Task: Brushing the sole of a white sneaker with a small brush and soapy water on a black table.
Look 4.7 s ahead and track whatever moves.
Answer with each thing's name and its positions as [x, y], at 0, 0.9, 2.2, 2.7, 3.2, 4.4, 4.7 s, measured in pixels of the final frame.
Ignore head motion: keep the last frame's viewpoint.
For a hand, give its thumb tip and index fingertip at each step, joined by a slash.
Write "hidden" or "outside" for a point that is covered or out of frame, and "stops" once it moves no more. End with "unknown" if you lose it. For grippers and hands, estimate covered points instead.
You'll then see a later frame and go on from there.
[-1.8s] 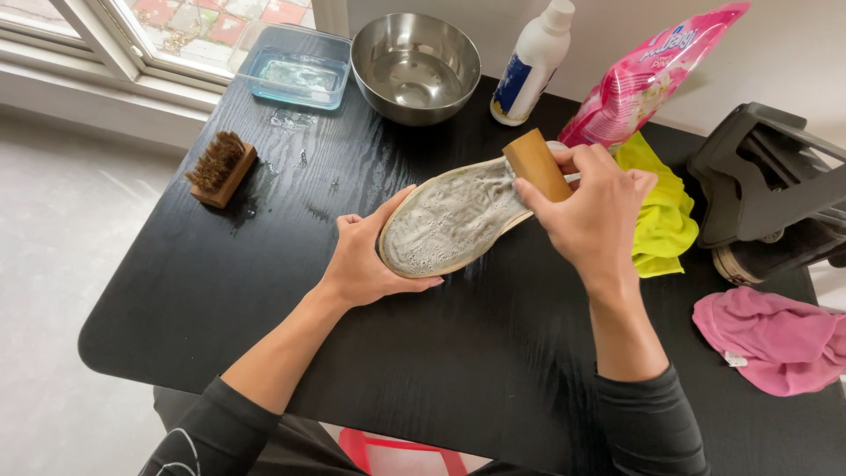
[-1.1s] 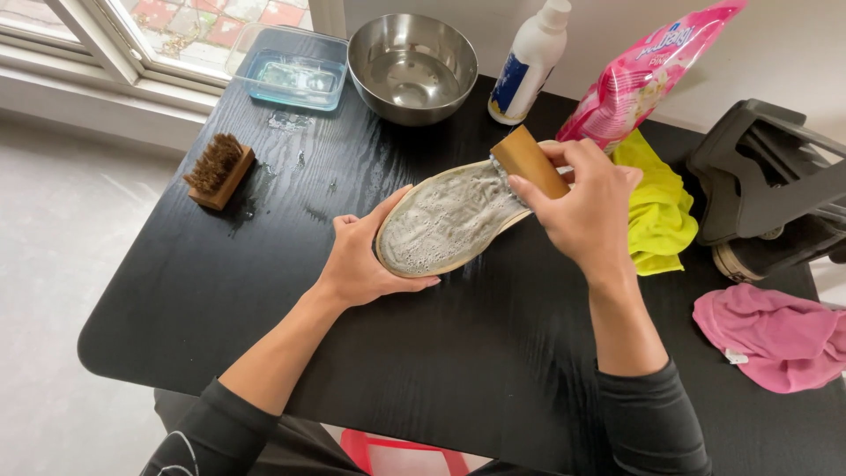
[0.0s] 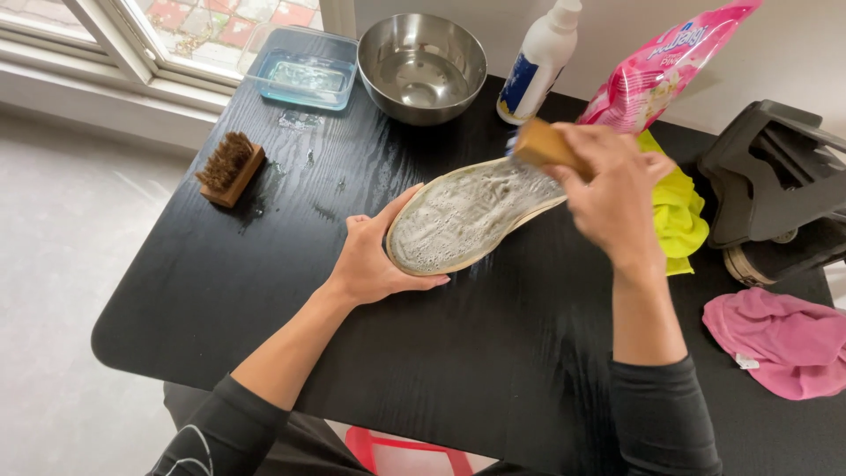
wooden brush with blue and white bristles: [553, 149] [582, 162] [556, 164] [553, 161] [615, 151] [555, 164] [502, 180]
right hand: [551, 171]/[553, 130] [576, 178]/[591, 138] [541, 179]/[554, 139] [539, 178]/[550, 136] [605, 156]/[619, 129] [540, 182]/[556, 144] [489, 199]/[499, 155]

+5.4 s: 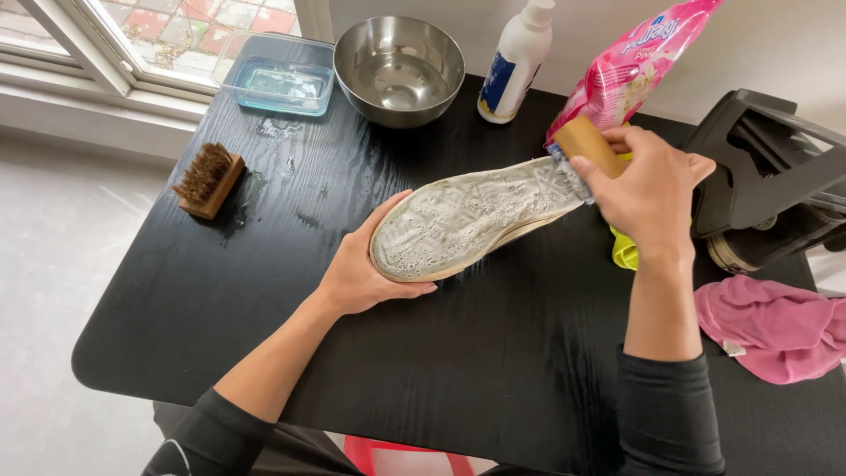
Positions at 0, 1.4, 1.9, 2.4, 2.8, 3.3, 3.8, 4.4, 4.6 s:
white sneaker: [477, 214] [470, 219] [463, 213] [446, 195] [462, 207] [467, 220] [468, 224] [456, 233] [464, 228]
wooden brush with blue and white bristles: [588, 153] [499, 161] [516, 188] [500, 204] [523, 185] [509, 178] [495, 176] [457, 198] [480, 197]
left hand: [432, 290]/[413, 192] [435, 293]/[411, 191] [432, 281]/[406, 184] [415, 253]/[392, 184] [421, 273]/[402, 192] [434, 293]/[407, 191] stops
right hand: [574, 158]/[596, 137] [491, 190]/[493, 138] [517, 213]/[513, 171] [511, 219]/[503, 195] [536, 203]/[514, 162] [504, 197]/[504, 150] [488, 196]/[495, 152] [455, 215]/[457, 171] [478, 216]/[472, 174]

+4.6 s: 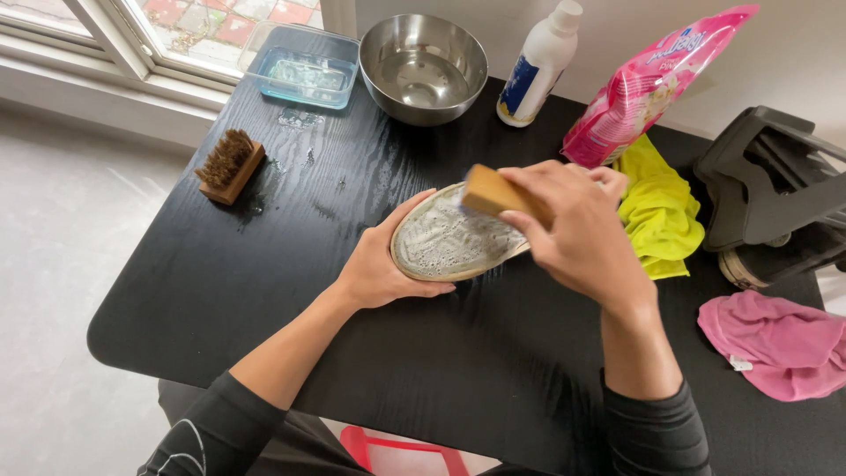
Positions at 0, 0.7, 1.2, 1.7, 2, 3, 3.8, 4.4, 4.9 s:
white sneaker: [486, 227] [489, 226] [481, 230] [491, 228] [488, 232] [471, 247] [465, 242] [523, 203] [530, 206]
wooden brush with blue and white bristles: [505, 197] [506, 182] [479, 191] [510, 181] [503, 201] [462, 214] [457, 197] [423, 225] [426, 217]
left hand: [453, 292]/[436, 189] [452, 295]/[437, 191] [454, 291]/[436, 190] [454, 296]/[438, 191] [456, 295]/[440, 192] [455, 295]/[441, 199] [455, 294]/[444, 202] [451, 292]/[446, 242] [453, 289]/[445, 239]
right hand: [502, 216]/[498, 174] [502, 202]/[504, 158] [476, 207]/[473, 169] [504, 199]/[509, 158] [500, 216]/[498, 175] [465, 231]/[457, 194] [464, 214]/[456, 168] [443, 240]/[416, 203] [437, 232]/[424, 191]

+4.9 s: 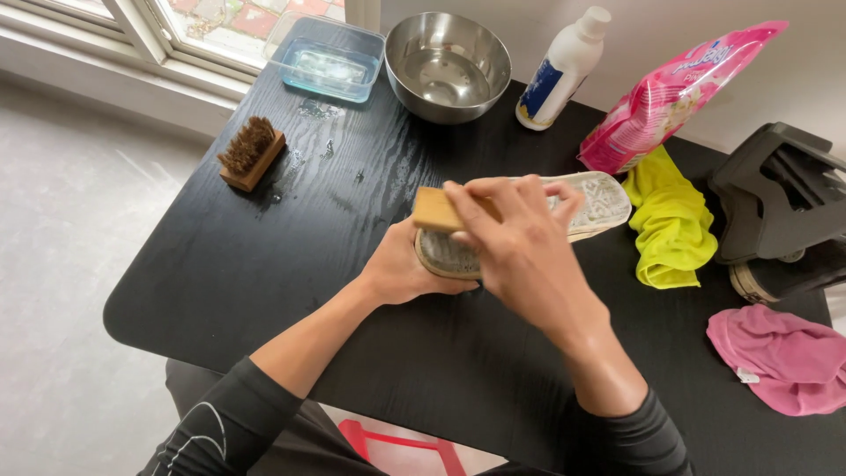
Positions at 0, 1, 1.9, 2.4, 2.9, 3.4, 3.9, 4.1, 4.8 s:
white sneaker: [553, 206] [490, 236] [495, 195] [484, 212] [514, 214] [509, 219] [486, 240] [544, 201] [518, 191]
wooden brush with blue and white bristles: [451, 212] [488, 195] [503, 216] [524, 209] [576, 171] [528, 174] [467, 196] [434, 225] [452, 224]
left hand: [472, 285]/[465, 235] [471, 284]/[455, 188] [464, 274]/[454, 184] [463, 275]/[455, 186] [466, 279]/[455, 186] [471, 284]/[455, 184] [471, 286]/[463, 202] [470, 287]/[460, 236] [468, 282]/[455, 188]
right hand: [461, 227]/[451, 186] [494, 211]/[484, 166] [516, 233]/[496, 193] [540, 221]/[516, 187] [586, 186]/[576, 148] [530, 192]/[526, 151] [495, 210]/[457, 171] [478, 231]/[426, 204] [496, 242]/[446, 203]

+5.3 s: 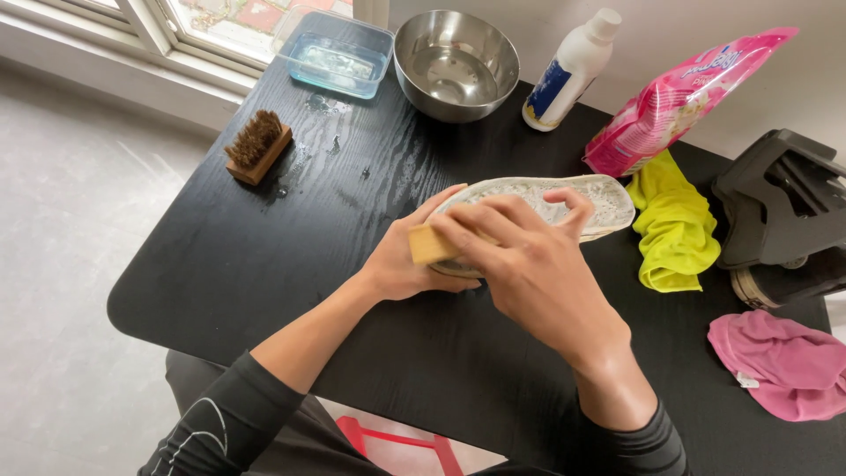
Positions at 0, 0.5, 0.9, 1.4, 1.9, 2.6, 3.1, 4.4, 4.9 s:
white sneaker: [529, 201] [525, 198] [526, 195] [519, 194] [513, 217] [506, 242] [505, 240] [527, 230] [530, 221]
wooden brush with blue and white bristles: [443, 242] [451, 249] [454, 247] [483, 243] [549, 213] [491, 212] [494, 202] [559, 193] [636, 180]
right hand: [517, 246]/[440, 223] [517, 253]/[447, 233] [509, 242]/[450, 233] [508, 245]/[472, 225] [568, 221]/[541, 192] [508, 223]/[477, 186] [511, 217]/[485, 178] [565, 213]/[552, 166] [650, 202]/[641, 157]

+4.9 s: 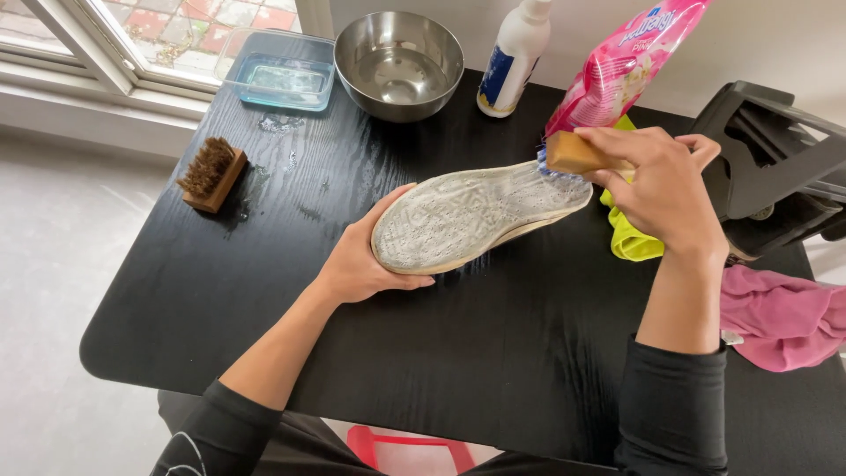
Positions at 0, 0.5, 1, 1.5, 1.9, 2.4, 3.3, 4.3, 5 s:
wooden brush with blue and white bristles: [582, 155] [584, 148] [551, 157] [565, 168] [531, 189] [500, 204] [576, 173] [535, 163] [577, 149]
right hand: [598, 174]/[582, 131] [597, 169]/[583, 124] [571, 162]/[536, 135] [568, 186]/[557, 147] [537, 205]/[520, 165] [508, 216]/[488, 184] [586, 190]/[568, 148] [540, 187]/[529, 138] [556, 164]/[581, 128]

